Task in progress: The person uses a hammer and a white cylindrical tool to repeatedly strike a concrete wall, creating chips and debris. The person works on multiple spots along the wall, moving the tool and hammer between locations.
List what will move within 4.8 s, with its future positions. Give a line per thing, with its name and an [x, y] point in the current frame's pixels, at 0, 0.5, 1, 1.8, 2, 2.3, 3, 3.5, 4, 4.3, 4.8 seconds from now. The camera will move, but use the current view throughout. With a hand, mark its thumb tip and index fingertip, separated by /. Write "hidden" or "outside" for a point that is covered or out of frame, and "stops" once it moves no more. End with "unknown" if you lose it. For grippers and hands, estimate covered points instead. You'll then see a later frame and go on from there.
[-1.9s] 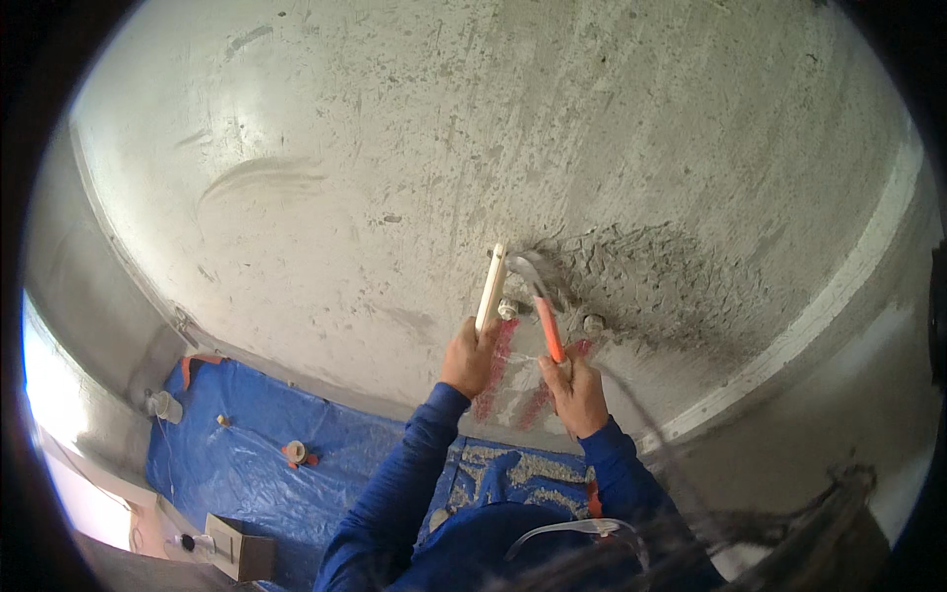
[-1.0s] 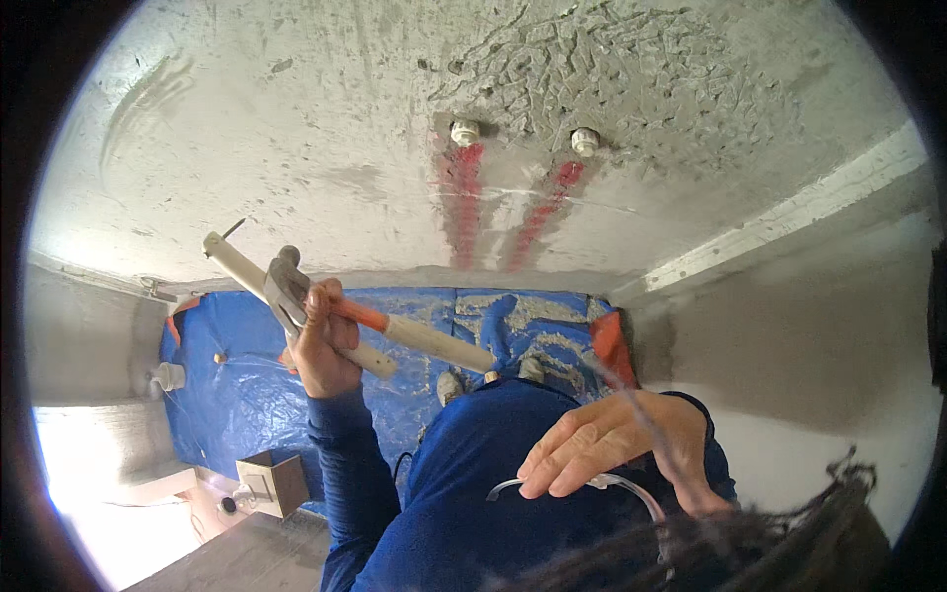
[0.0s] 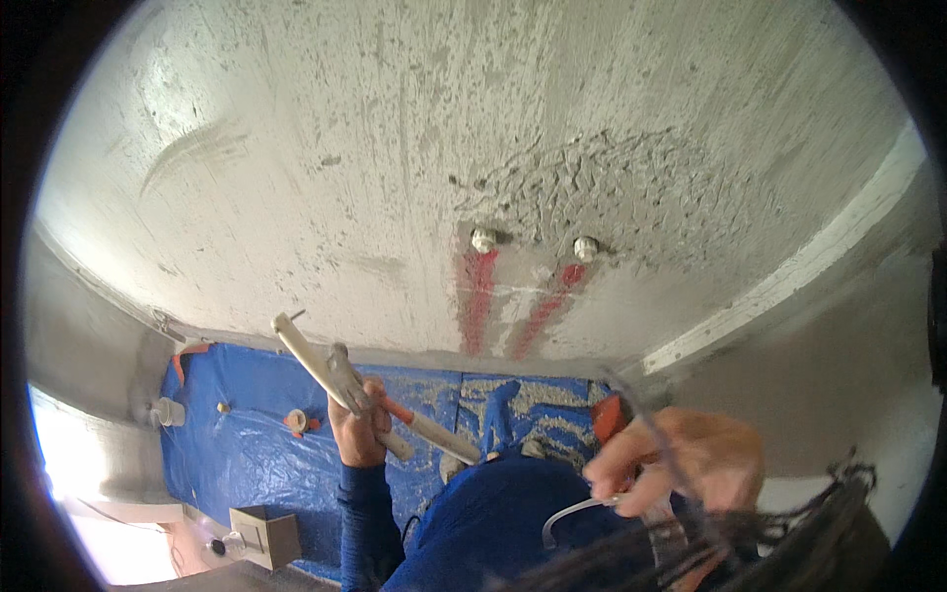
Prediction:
white pipe tool with nail tip: [329, 377] [339, 389] [341, 397] [434, 321] [460, 267] [468, 243] [462, 235] [451, 240] [456, 242] [462, 245] [482, 239]
orange-handled claw hammer: [400, 413] [404, 425] [406, 434] [490, 378] [539, 342] [596, 313] [626, 286] [535, 244] [529, 252] [557, 272] [572, 308]
left hand: [368, 384]/[360, 373] [376, 398]/[369, 393] [378, 409]/[374, 404] [466, 348]/[462, 328] [483, 301]/[475, 305] [480, 264]/[464, 274] [476, 260]/[460, 272] [468, 262]/[451, 267] [469, 277]/[453, 292] [470, 277]/[459, 289] [489, 270]/[506, 291]
right hand: [665, 549]/[632, 517] [703, 563]/[613, 499] [564, 568]/[497, 538] [488, 404]/[488, 383] [528, 382]/[535, 376] [571, 367]/[571, 352] [561, 286]/[565, 288] [539, 284]/[551, 280] [535, 283]/[547, 288] [533, 292]/[545, 295] [556, 344]/[557, 350]

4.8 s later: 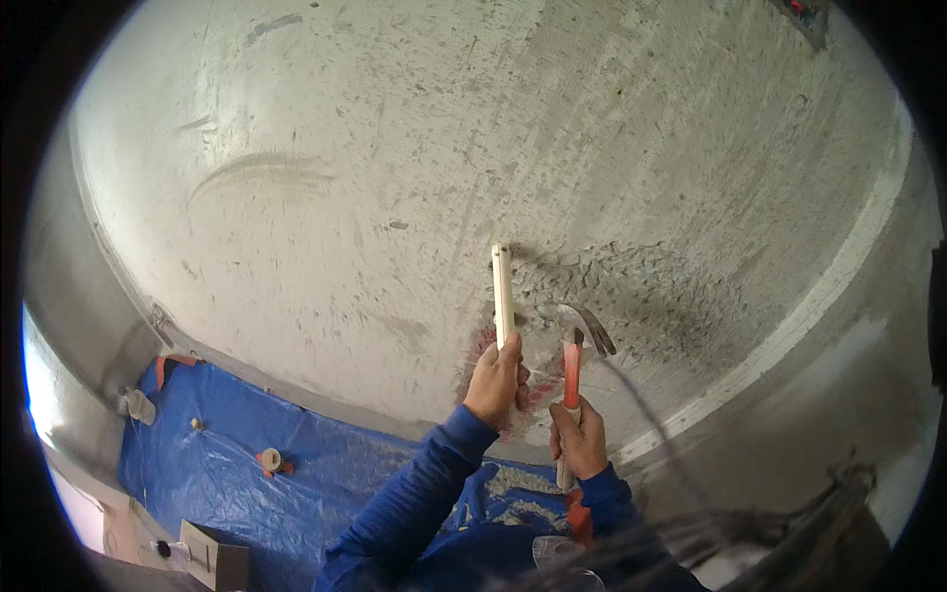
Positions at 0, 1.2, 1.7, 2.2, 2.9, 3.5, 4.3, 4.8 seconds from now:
white pipe tool with nail tip: [505, 317] [465, 330] [470, 333] [472, 330] [488, 330] [481, 328] [507, 311] [493, 311]
orange-handled claw hammer: [571, 379] [552, 362] [586, 400] [541, 347] [643, 361] [548, 337] [648, 373] [641, 384]
left hand: [508, 342]/[517, 362] [464, 350]/[440, 360] [474, 355]/[451, 368] [478, 354]/[456, 372] [498, 356]/[477, 366] [490, 358]/[476, 367] [511, 336]/[490, 346] [490, 334]/[469, 342]
right hand: [556, 405]/[555, 413] [540, 378]/[545, 378] [554, 374]/[546, 386] [537, 363]/[544, 372] [588, 368]/[580, 368] [542, 365]/[549, 373] [607, 388]/[599, 395] [587, 368]/[580, 372]

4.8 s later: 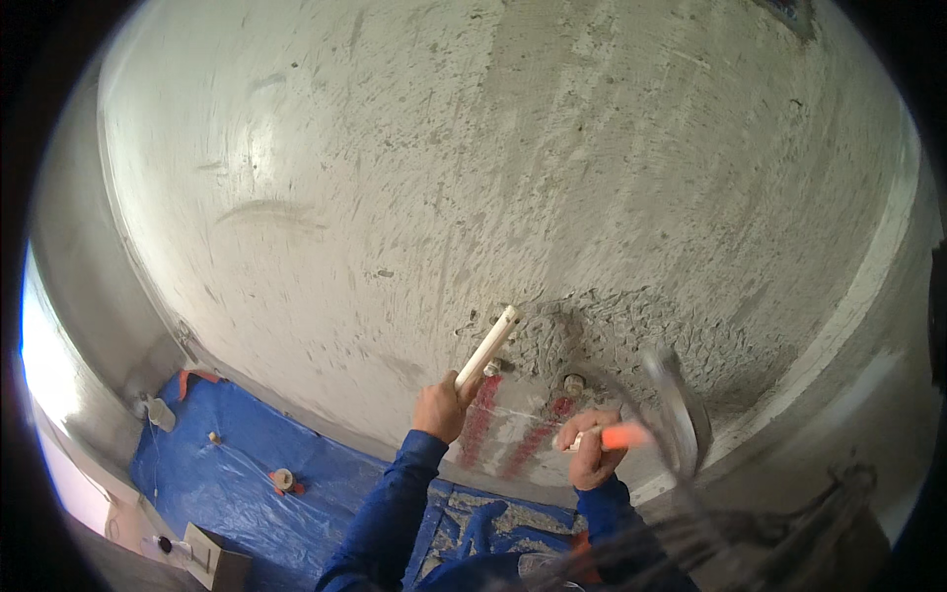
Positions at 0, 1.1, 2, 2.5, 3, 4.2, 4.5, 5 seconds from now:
white pipe tool with nail tip: [481, 357] [490, 358] [499, 357] [491, 375] [499, 354] [480, 370] [458, 397] hidden
orange-handled claw hammer: [626, 435] [606, 420] [573, 369] [563, 396] [539, 365] [524, 403] [553, 397] [509, 395]
left hand: [476, 379]/[458, 385] [493, 381]/[478, 395] [503, 380]/[494, 396] [493, 396]/[487, 405] [497, 376]/[507, 396] [475, 380]/[485, 409] [445, 415]/[449, 443] [492, 527]/[484, 541]
right hand: [568, 418]/[564, 420] [561, 421]/[558, 426] [554, 400]/[551, 412] [556, 430]/[558, 430] [540, 399]/[555, 394] [507, 423]/[529, 416] [537, 429]/[553, 428] [506, 424]/[521, 420]

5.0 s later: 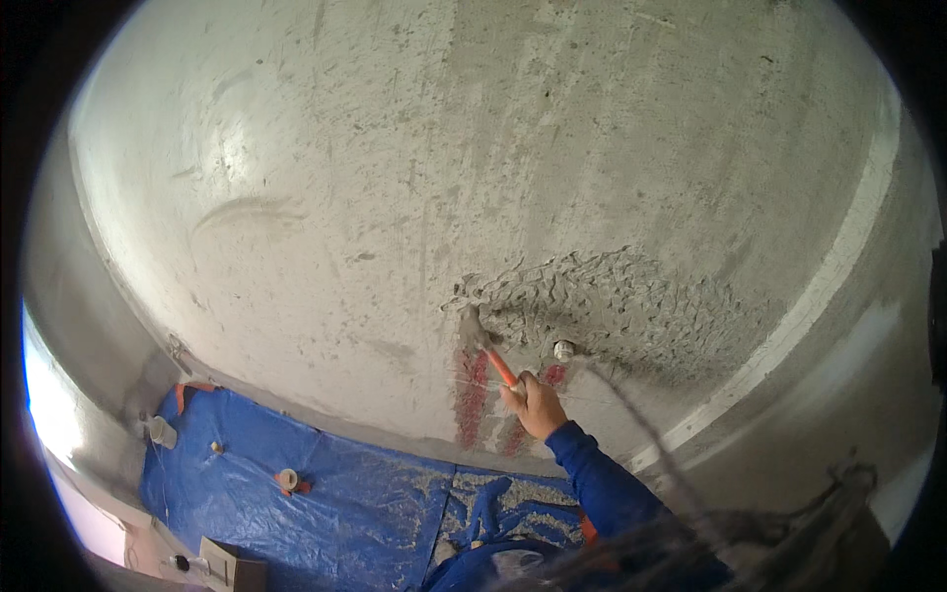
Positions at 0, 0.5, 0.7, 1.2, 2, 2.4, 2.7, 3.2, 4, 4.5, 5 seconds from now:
white pipe tool with nail tip: hidden hidden hidden [337, 574] [357, 576] [367, 584] [361, 572] [357, 568] [351, 562] [361, 538] [370, 518]
orange-handled claw hammer: [500, 367] [485, 384] [497, 398] [496, 369] [518, 405] [530, 413] [526, 389] [536, 366] [514, 353] [532, 501] [564, 523]
left hand: [497, 503]/[491, 518] [504, 501]/[497, 516] [504, 503]/[497, 517] [506, 508]/[498, 519] [513, 507]/[504, 518] [513, 508]/[504, 518] [511, 508]/[502, 517] [508, 513]/[498, 519] [499, 517]/[490, 520] [421, 499]/[411, 497] [384, 527]/[372, 523]
right hand: [500, 396]/[515, 391] [489, 402]/[507, 401] [492, 396]/[507, 398] [490, 388]/[513, 391] [502, 410]/[516, 395] [514, 417]/[531, 408] [514, 407]/[525, 399] [522, 386]/[540, 389] [512, 391]/[533, 391] [527, 527]/[542, 523] outside

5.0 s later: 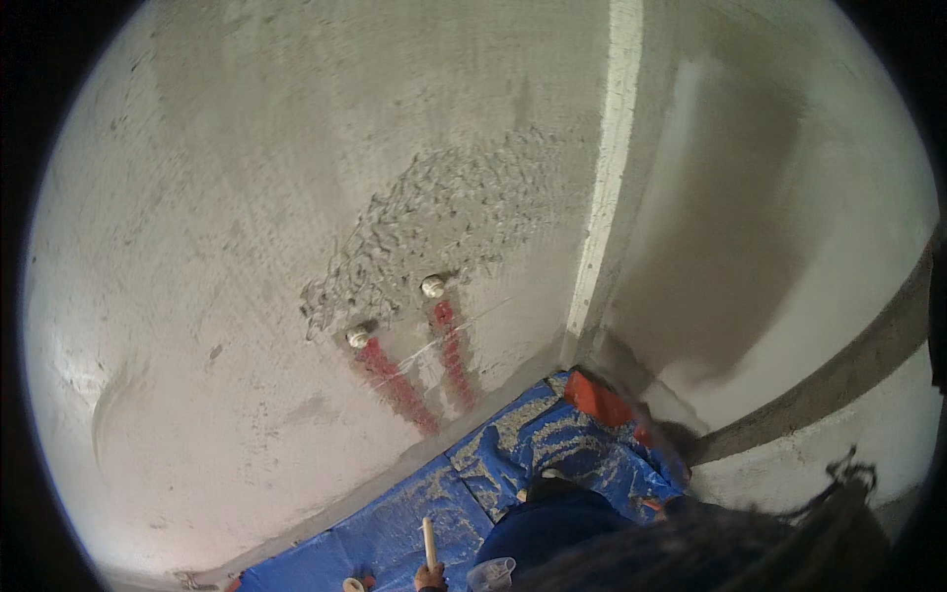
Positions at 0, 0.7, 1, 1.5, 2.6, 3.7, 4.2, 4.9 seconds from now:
white pipe tool with nail tip: [431, 555] [461, 470] [430, 457] [386, 387] [480, 352] [493, 317] stops
orange-handled claw hammer: [564, 419] [613, 409] [606, 396] [582, 405] [548, 384] [569, 337] [543, 315] [532, 307]
left hand: [447, 551]/[436, 558] [466, 487]/[458, 491] [447, 470]/[439, 477] [396, 407]/[400, 414] [477, 374]/[469, 378] [496, 338]/[490, 337] [498, 330]/[505, 344] [496, 323]/[509, 338]
right hand: [634, 507]/[647, 503] [614, 474]/[627, 475] [622, 468]/[632, 467] [583, 439]/[588, 438] [532, 408]/[537, 413] [538, 332]/[538, 333] [530, 331]/[539, 341] [528, 323]/[536, 329]

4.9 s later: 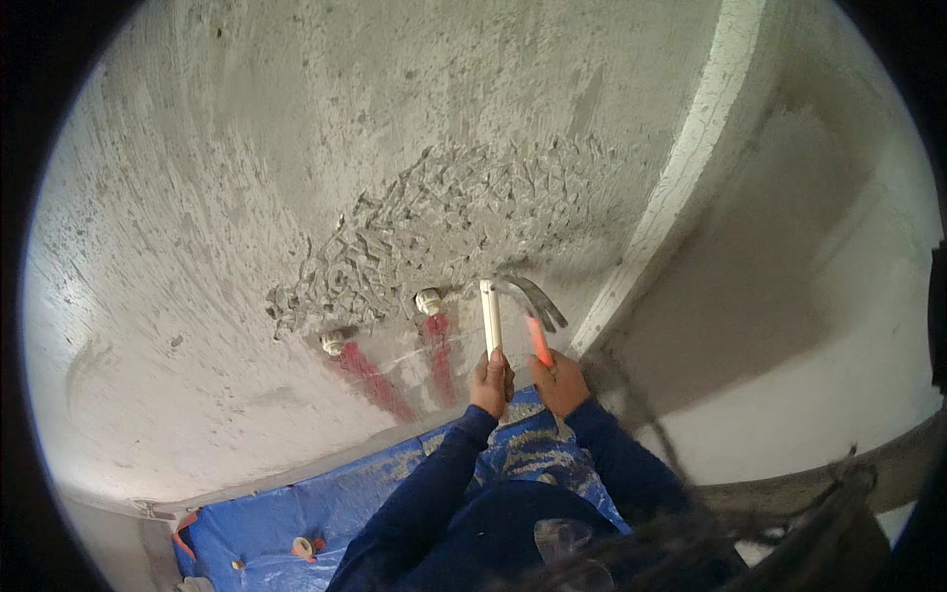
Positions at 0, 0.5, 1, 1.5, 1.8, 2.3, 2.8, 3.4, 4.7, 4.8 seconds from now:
orange-handled claw hammer: [539, 340] [584, 396] [586, 392] [541, 356] [549, 357] [575, 358] [571, 336] [599, 373] [555, 362] [553, 347]
left hand: [494, 349]/[505, 366] [491, 354]/[488, 372] [487, 354]/[481, 374] [481, 355]/[485, 368] [490, 354]/[494, 368] [496, 354]/[505, 372] [504, 346]/[514, 362] [501, 361]/[495, 370] [495, 342]/[489, 360] [496, 342]/[492, 359]
right hand: [529, 360]/[537, 364] [562, 420]/[568, 428] [562, 420]/[569, 423] [533, 382]/[542, 377] [540, 374]/[546, 376] [545, 376]/[550, 377] [552, 375]/[557, 386] [563, 370]/[563, 385] [542, 365]/[542, 372] [544, 365]/[544, 376]

